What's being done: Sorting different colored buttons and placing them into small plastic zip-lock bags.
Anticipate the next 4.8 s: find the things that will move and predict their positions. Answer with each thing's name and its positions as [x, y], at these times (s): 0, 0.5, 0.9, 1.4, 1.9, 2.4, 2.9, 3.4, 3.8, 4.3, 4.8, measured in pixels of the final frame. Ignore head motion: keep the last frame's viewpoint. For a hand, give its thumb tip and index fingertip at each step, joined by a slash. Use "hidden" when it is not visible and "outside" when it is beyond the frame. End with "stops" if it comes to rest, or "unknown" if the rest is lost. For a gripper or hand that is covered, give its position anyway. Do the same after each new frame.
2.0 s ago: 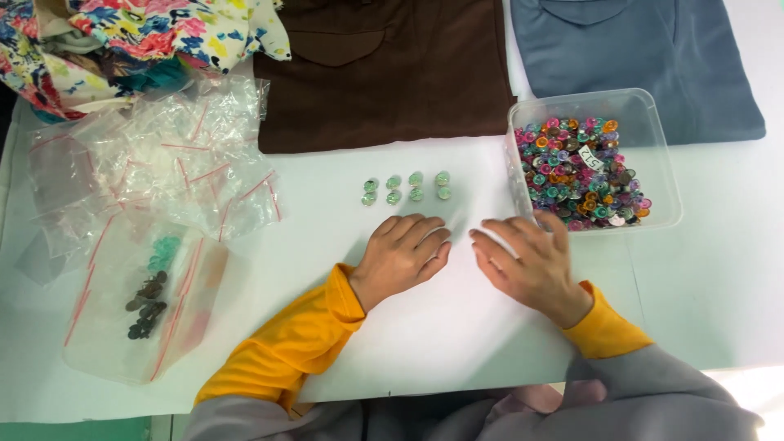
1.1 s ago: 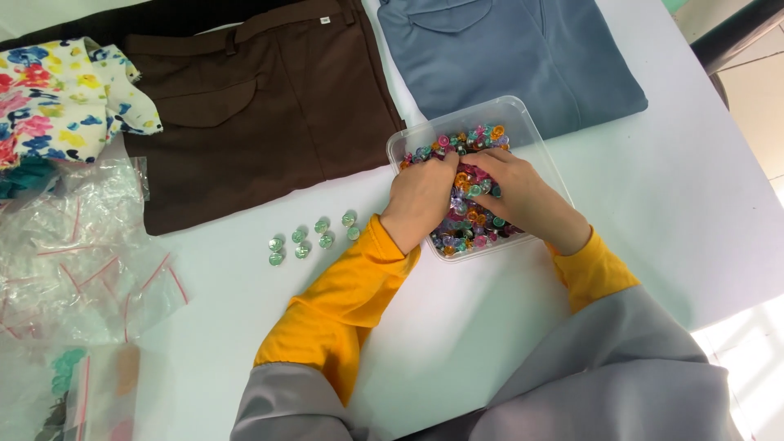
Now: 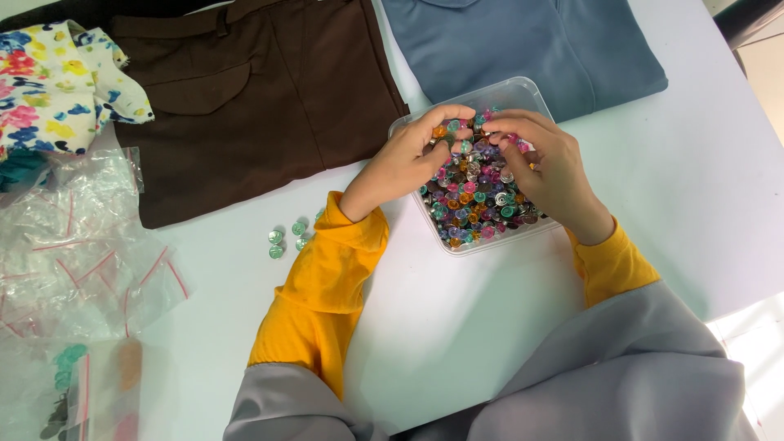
shiny silver button: hidden hidden hidden hidden hidden [471, 145] [429, 150] [274, 237] [249, 265] [258, 248] [249, 247]
shiny silver button: hidden hidden hidden hidden hidden [491, 150] [490, 152] [371, 241] [232, 245] [255, 231] [254, 234]
left hand: [441, 148]/[471, 113] [468, 168]/[484, 116] [461, 181]/[461, 174] [456, 172]/[463, 164] [456, 164]/[464, 155] [469, 152]/[474, 138] [427, 162]/[433, 146] [263, 252]/[259, 241] [229, 283]/[230, 274] [242, 262]/[239, 258] [234, 268]/[223, 256]
right hand: [505, 142]/[484, 126] [481, 177]/[470, 158] [485, 177]/[481, 167] [486, 160]/[479, 157] [487, 179]/[478, 176] [502, 140]/[493, 140] [496, 165]/[494, 154] [366, 255]/[349, 247] [223, 262]/[204, 254] [252, 244]/[242, 238] [243, 250]/[233, 237]

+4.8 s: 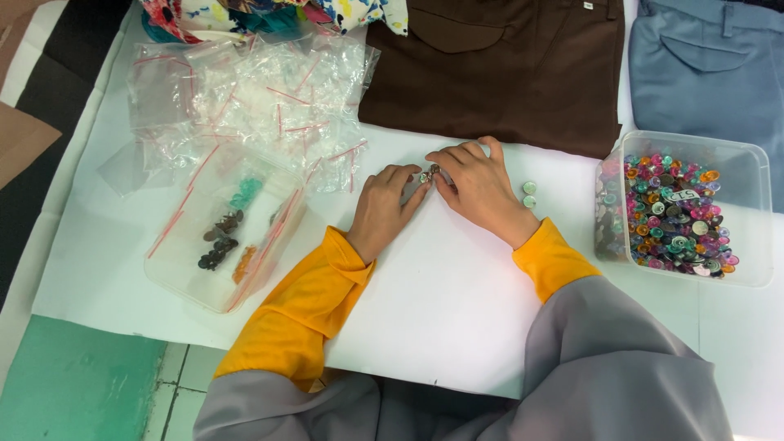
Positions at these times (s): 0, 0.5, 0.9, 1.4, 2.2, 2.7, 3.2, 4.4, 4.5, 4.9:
small clear zip-lock bag: hidden [337, 165] [341, 163] [344, 181] [457, 194] [444, 205] [452, 204] [453, 204] [452, 205] [414, 169]
left hand: [428, 185]/[421, 171] [344, 212]/[332, 186] [351, 211]/[345, 188] [355, 212]/[355, 197] [441, 175]/[443, 170] [443, 197]/[444, 187] [463, 211]/[466, 170] [464, 218]/[460, 173] [463, 217]/[460, 175] [434, 177]/[417, 137]
right hand: [438, 175]/[435, 160] [340, 196]/[327, 172] [350, 192]/[345, 159] [365, 213]/[358, 177] [484, 196]/[490, 187] [457, 213]/[464, 207] [464, 207]/[472, 197] [464, 210]/[466, 190] [461, 211]/[460, 195] [457, 212]/[449, 188]

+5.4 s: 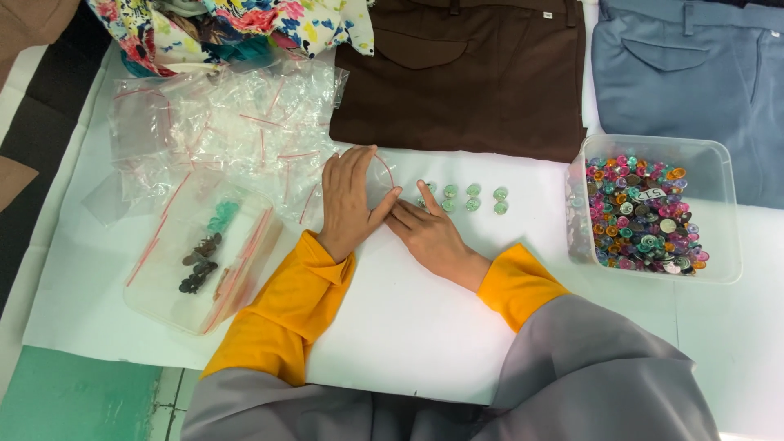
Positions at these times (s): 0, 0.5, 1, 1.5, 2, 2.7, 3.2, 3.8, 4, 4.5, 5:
small clear zip-lock bag: [376, 183] [391, 194] [402, 210] [384, 192] [388, 195] [390, 195] [398, 205] [367, 189] [395, 204] [378, 194] [379, 193]
shiny silver button: [448, 205] [448, 205] [448, 205] [448, 205] [448, 205] hidden hidden hidden [421, 209] hidden hidden
left hand: [400, 187]/[375, 149] [413, 205]/[392, 158] [421, 231]/[412, 182] [408, 202]/[381, 160] [411, 206]/[387, 164] [410, 205]/[388, 163] [418, 217]/[403, 174] [389, 191]/[358, 156] [419, 218]/[402, 176] [404, 199]/[376, 163] [404, 198]/[377, 161]
right hand: [396, 219]/[386, 214] [425, 214]/[424, 210] [423, 208]/[420, 191] [417, 219]/[406, 215] [405, 223]/[402, 222] [429, 200]/[430, 203] [431, 205]/[421, 196] [410, 216]/[406, 213] [421, 215]/[423, 212] [425, 203]/[418, 176] [419, 218]/[400, 206]

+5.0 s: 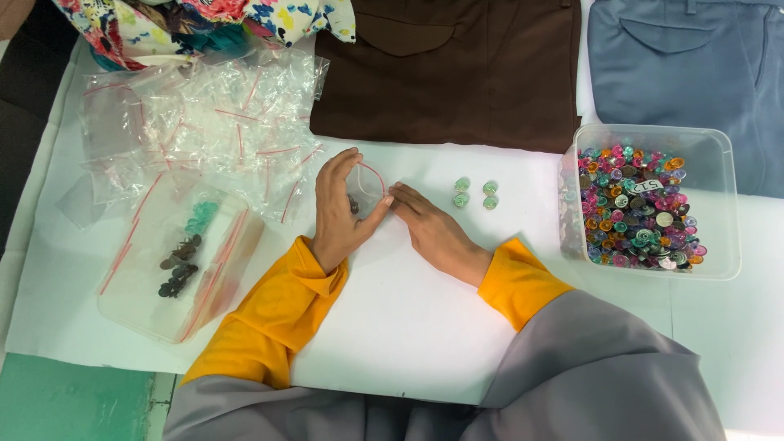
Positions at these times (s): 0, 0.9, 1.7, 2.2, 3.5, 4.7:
small clear zip-lock bag: [364, 191] [369, 196] [377, 198] [412, 220] [429, 198] [431, 198]
left hand: [390, 196]/[360, 158] [393, 200]/[366, 161] [401, 205]/[377, 164] [433, 239]/[423, 195] [447, 213]/[442, 169] [453, 210]/[438, 164]
right hand: [408, 216]/[388, 204] [379, 246]/[378, 237] [417, 234]/[404, 235] [425, 220]/[429, 215] [472, 209]/[467, 206] [464, 204]/[451, 196]

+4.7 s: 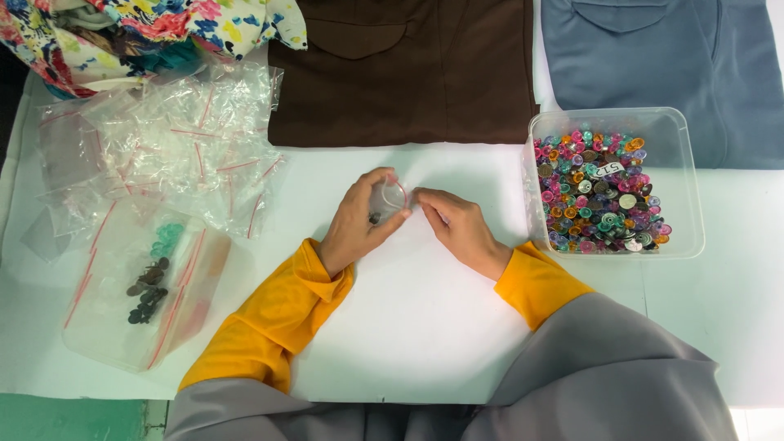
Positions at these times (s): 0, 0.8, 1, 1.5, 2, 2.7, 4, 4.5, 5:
small clear zip-lock bag: [387, 202] [407, 226] [408, 225] [396, 211] [414, 203] [419, 190] [419, 191] [426, 185] [426, 187]
left hand: [410, 212]/[391, 167] [429, 243]/[415, 199] [427, 243]/[414, 194] [417, 221]/[396, 178] [404, 204]/[407, 197] [410, 217]/[404, 198] [407, 208]/[400, 190] [410, 214]/[403, 188] [402, 211]/[399, 186]
right hand: [423, 205]/[408, 198] [425, 219]/[423, 197] [427, 222]/[421, 194] [417, 204]/[415, 204] [414, 201]/[410, 200] [416, 198]/[415, 193] [415, 207]/[412, 192] [429, 193]/[425, 188] [422, 204]/[417, 188]

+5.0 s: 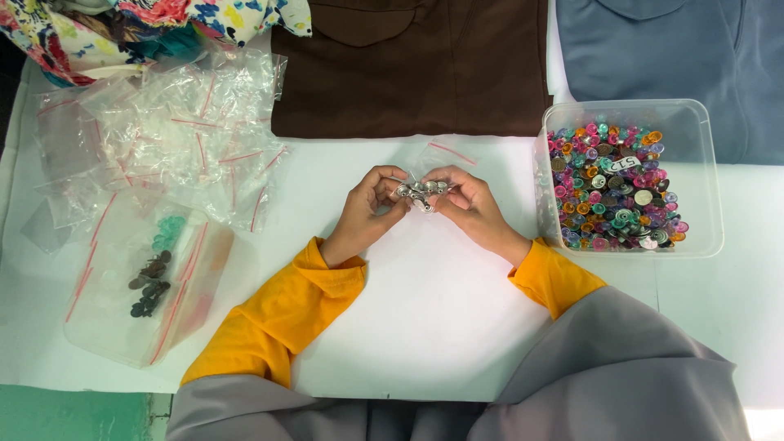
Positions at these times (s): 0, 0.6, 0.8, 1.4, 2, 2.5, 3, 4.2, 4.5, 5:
small clear zip-lock bag: [434, 179] [426, 180] [427, 183] [427, 178] [431, 189] [431, 199] [437, 194] [430, 192] [433, 192] [420, 178]
left hand: [407, 203]/[405, 177] [406, 194]/[408, 189] [415, 203]/[413, 190] [412, 198]/[405, 202] [415, 207]/[411, 200] [412, 202]/[411, 207] [421, 216]/[417, 204] [412, 209]/[411, 180] [415, 210]/[409, 181] [408, 197]/[400, 174]

